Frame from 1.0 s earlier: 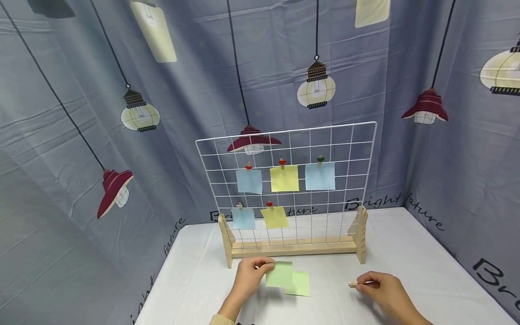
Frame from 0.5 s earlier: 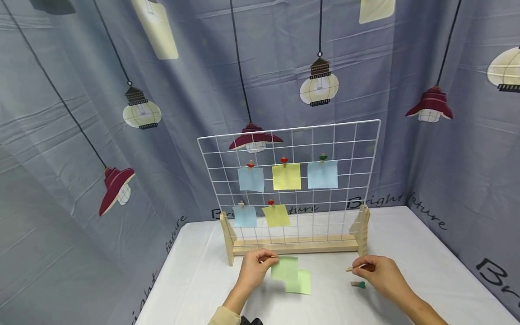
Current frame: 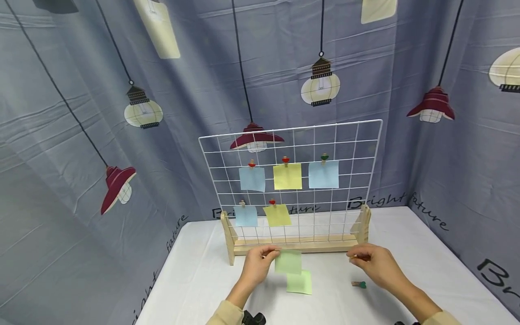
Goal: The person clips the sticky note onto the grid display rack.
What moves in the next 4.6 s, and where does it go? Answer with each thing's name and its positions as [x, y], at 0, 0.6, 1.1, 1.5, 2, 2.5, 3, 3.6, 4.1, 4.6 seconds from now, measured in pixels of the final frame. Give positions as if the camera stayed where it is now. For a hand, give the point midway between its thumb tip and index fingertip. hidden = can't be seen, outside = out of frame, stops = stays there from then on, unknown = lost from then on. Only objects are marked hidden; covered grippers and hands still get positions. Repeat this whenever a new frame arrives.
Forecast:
light green sticky note: [288, 263] [299, 248] [301, 239] [301, 231] [305, 223] [308, 219] stops
wooden clip with yellow decoration: [352, 255] [348, 244] [339, 233] [329, 226] [323, 217] [318, 209] [310, 202] [308, 203] stops
left hand: [287, 251] [297, 237] [299, 227] [299, 221] [301, 213] stops
right hand: [356, 259] [352, 243] [343, 231] [334, 223] [330, 214] [326, 206] [320, 198] [314, 201] stops

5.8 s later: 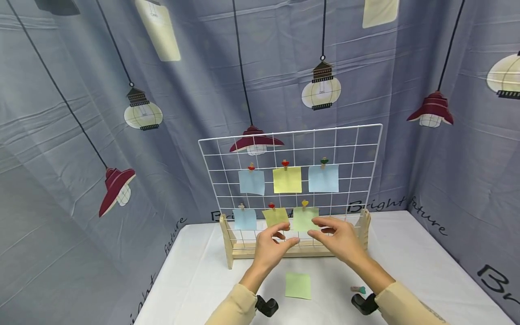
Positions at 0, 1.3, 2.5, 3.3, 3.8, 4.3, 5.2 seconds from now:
left hand: [302, 232] [282, 254] [285, 263] [296, 269] [298, 271] [300, 277] [300, 284]
right hand: [317, 227] [344, 256] [362, 266] [361, 265] [361, 267] [362, 269] [362, 273]

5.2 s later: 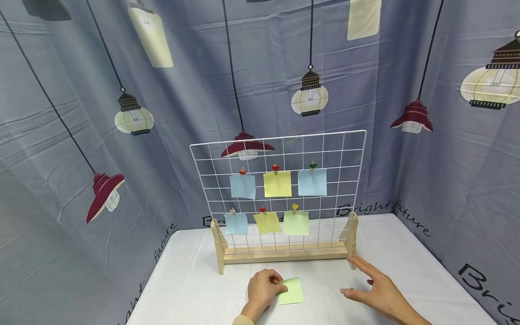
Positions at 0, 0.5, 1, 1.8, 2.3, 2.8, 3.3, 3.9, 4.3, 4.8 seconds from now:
left hand: [291, 287] [291, 284] [287, 280] [286, 276] [287, 275] [288, 277] [287, 278] [287, 278] [292, 277] [295, 274]
right hand: [351, 274] [352, 274] [352, 274] [351, 278] [352, 283] [355, 285] [356, 289] [356, 289] [360, 286] [361, 291]

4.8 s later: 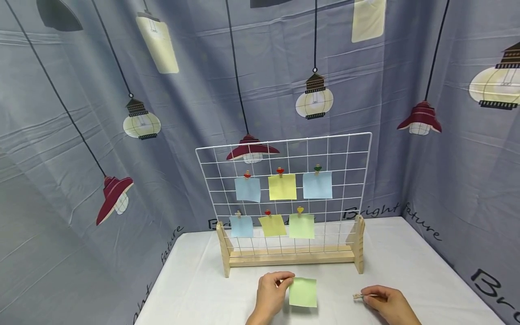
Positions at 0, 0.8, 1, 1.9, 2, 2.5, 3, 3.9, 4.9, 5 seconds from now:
light green sticky note: [303, 292] [309, 289] [311, 287] [321, 274] [322, 273] [326, 265] [333, 257] [334, 239] [334, 226] [334, 226]
wooden clip with teal decoration: [359, 296] [356, 284] [356, 283] [350, 261] [349, 260] [344, 250] [343, 241] [341, 226] [338, 214] [338, 213]
left hand: [300, 278] [306, 273] [308, 271] [317, 262] [318, 261] [322, 252] [327, 244] [330, 226] [329, 215] [329, 215]
right hand: [368, 296] [364, 283] [363, 282] [354, 259] [353, 257] [349, 247] [350, 237] [349, 224] [348, 211] [347, 210]

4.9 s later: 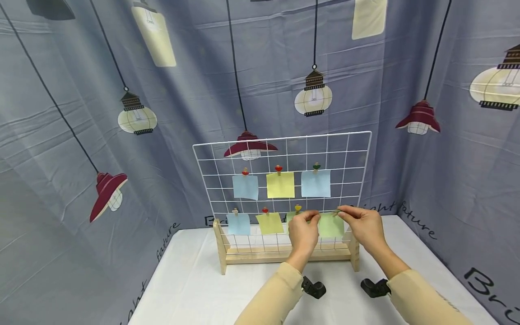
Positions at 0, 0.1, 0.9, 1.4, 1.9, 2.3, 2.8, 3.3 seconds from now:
left hand: [327, 214] [327, 213] [327, 213] [326, 213] [326, 214] [325, 216] [321, 222] [318, 232]
right hand: [346, 210] [345, 209] [341, 207] [341, 205] [342, 205] [344, 206] [345, 212] [334, 226]

